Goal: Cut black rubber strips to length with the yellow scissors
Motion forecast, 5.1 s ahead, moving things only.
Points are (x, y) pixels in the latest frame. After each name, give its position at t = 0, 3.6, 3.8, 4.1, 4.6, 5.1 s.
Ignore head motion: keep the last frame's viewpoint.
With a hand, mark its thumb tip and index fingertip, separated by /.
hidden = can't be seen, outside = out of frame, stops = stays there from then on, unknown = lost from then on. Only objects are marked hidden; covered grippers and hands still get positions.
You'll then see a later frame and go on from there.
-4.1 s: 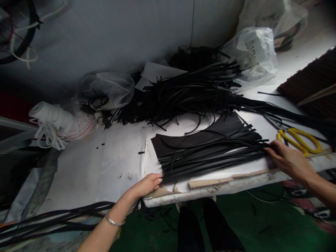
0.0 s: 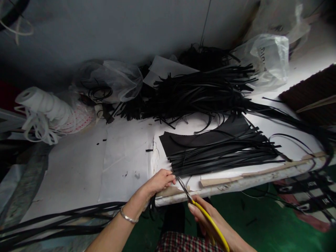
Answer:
yellow-handled scissors: (202, 211) (299, 128) stops
bundle of long black rubber strips: (105, 213) hidden (317, 238) hidden hidden hidden
right hand: (188, 203)/(188, 207) (299, 115)/(287, 116) (261, 145)/(253, 142) outside/(291, 217) unknown

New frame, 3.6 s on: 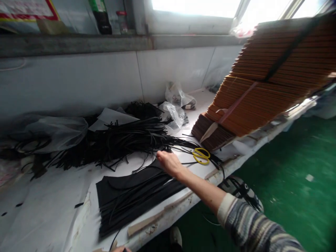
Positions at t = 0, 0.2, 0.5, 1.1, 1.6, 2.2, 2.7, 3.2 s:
bundle of long black rubber strips: hidden outside outside hidden hidden hidden outside (117, 243)
right hand: (160, 159)/(159, 160) (137, 186)/(136, 183) (104, 244)/(106, 251) outside outside (179, 228)/(186, 227) (183, 205)/(188, 208) unknown

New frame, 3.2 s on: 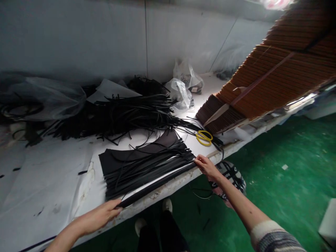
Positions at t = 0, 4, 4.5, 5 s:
yellow-handled scissors: (204, 137) hidden hidden outside
bundle of long black rubber strips: (129, 201) (112, 203) outside outside
left hand: (122, 211)/(123, 209) (118, 201)/(117, 210) (104, 203)/(97, 211) (88, 210)/(80, 218)

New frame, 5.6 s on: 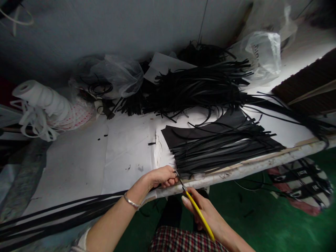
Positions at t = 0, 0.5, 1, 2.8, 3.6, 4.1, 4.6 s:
right hand: (183, 200)/(184, 199) (180, 199)/(180, 186) (181, 194)/(179, 185) unknown

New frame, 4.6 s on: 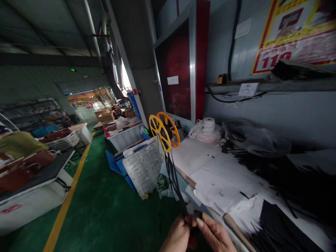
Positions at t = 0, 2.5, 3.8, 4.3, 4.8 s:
bundle of long black rubber strips: (177, 189) (177, 192) (174, 186) (170, 190) (172, 189)

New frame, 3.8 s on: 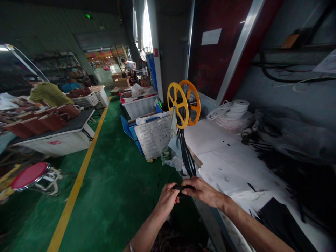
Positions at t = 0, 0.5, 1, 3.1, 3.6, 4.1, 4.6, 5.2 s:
bundle of long black rubber strips: (188, 162) (183, 166) (185, 165) (189, 151) (221, 162) (260, 175) (310, 192) (310, 192)
bunch of cut black rubber strips: (281, 230) (281, 230) (281, 230) (281, 230) (281, 230) (281, 230) outside outside
left hand: (179, 188)/(180, 189) (176, 189)/(172, 186) (174, 194)/(181, 189) (180, 172)/(176, 175) unknown
right hand: (183, 191)/(184, 194) (181, 189)/(184, 195) (184, 185)/(186, 192) (173, 171)/(175, 169) unknown

